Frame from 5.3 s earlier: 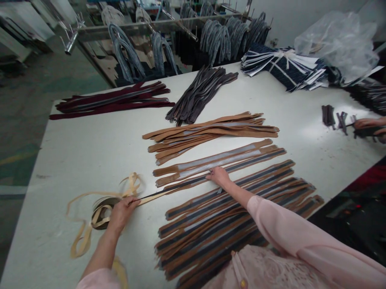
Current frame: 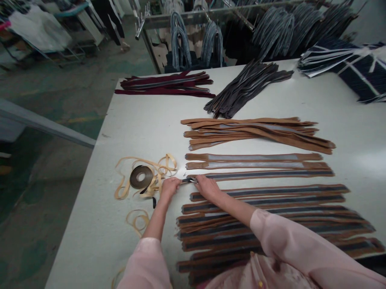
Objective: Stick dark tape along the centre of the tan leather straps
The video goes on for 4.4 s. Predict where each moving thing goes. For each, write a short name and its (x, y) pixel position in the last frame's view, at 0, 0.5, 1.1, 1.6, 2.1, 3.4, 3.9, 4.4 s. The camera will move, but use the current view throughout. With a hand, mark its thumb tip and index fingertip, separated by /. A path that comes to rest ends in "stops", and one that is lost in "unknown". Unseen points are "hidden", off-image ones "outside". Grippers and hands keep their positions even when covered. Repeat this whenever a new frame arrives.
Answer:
dark tape strip with paper backing: (182, 181) (181, 181) (210, 182) (240, 168) (246, 175) (222, 145) (209, 151) (218, 150)
small metal thread snips: (191, 180) (192, 180) (261, 167) hidden hidden (287, 154) (286, 148) (299, 142)
tan leather strap: (261, 174) (262, 174) (253, 173) (258, 180) stops
tan leather strap: (256, 165) (256, 165) (256, 165) (288, 162) (276, 171) (264, 168) stops
tan leather strap: (253, 157) (253, 157) (253, 157) (280, 154) (269, 165) (258, 163) stops
tan leather strap: hidden hidden hidden hidden hidden (258, 148) (246, 155) (248, 154)
tan leather strap: hidden hidden hidden hidden hidden (292, 134) (264, 144) (275, 136)
left hand: (181, 180)/(179, 185) (182, 180)/(180, 183) (208, 183)/(206, 186) (235, 168)/(234, 171) (243, 172)/(242, 175) (243, 137)/(243, 138) (206, 152)/(209, 141) (218, 150)/(220, 146)
right hand: (197, 185)/(197, 181) (194, 184)/(195, 181) (265, 170)/(259, 169) (318, 166)/(306, 157) unknown

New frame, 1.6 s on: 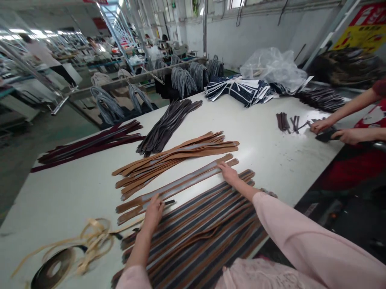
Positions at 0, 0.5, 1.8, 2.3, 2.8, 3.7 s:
dark tape strip with paper backing: (168, 202) (169, 209) (143, 189) (135, 200) (149, 192) (156, 197)
small metal thread snips: hidden hidden (207, 169) (204, 164) (213, 155) (217, 160)
tan leather strap: (184, 185) (192, 192) (186, 189) stops
tan leather strap: (181, 180) (189, 187) (184, 182) stops
tan leather strap: hidden hidden (189, 172) (180, 184) (182, 182) (183, 180)
tan leather strap: hidden hidden (186, 160) (176, 174) (177, 166) (181, 156)
left hand: (162, 206)/(162, 209) (165, 208)/(164, 212) (166, 171)/(170, 170) (133, 202)/(135, 189) (148, 193)/(151, 187) (152, 195)/(155, 187)

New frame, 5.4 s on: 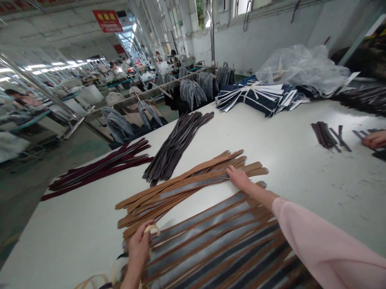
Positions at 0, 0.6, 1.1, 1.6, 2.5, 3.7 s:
dark tape strip with paper backing: (152, 230) (193, 203) (175, 202) (165, 227) (169, 228) hidden
small metal thread snips: hidden (226, 189) (237, 176) hidden hidden outside
tan leather strap: (193, 188) (207, 190) (201, 185) (199, 207) (202, 205) (210, 231)
left hand: (150, 228)/(152, 222) (189, 203)/(196, 189) (162, 206)/(168, 199) (150, 236)/(157, 223) (160, 246)/(165, 234) unknown
right hand: (232, 175)/(228, 173) (234, 189)/(223, 181) (243, 179)/(235, 174) (241, 191)/(236, 185) (248, 190)/(244, 184) unknown

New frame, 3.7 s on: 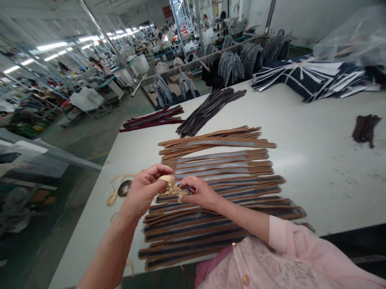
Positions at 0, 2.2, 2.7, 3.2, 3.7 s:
dark tape strip with paper backing: (168, 180) (203, 190) (196, 205) (136, 238) (162, 247)
yellow backing paper ribbon: (178, 192) (274, 233) (212, 186) (226, 211) (258, 269)
small metal thread snips: (188, 189) outside (220, 190) (234, 228) outside
left hand: (170, 181)/(172, 170) (199, 195)/(198, 201) (190, 216)/(191, 217) (122, 247)/(131, 246) (151, 261)/(167, 247)
right hand: (181, 200)/(181, 190) (361, 247)/(367, 242) (221, 196)/(217, 193) unknown

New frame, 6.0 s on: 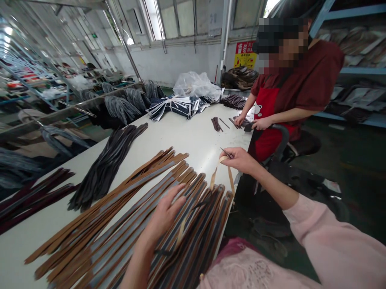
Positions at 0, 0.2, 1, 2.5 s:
dark tape strip with paper backing: (213, 180) (210, 172) (209, 179) (214, 190)
small metal thread snips: (227, 153) (229, 145) (243, 149) (249, 176)
right hand: (224, 162)/(222, 163) (225, 153)/(224, 154) (239, 155)/(235, 155) (244, 178)/(244, 180)

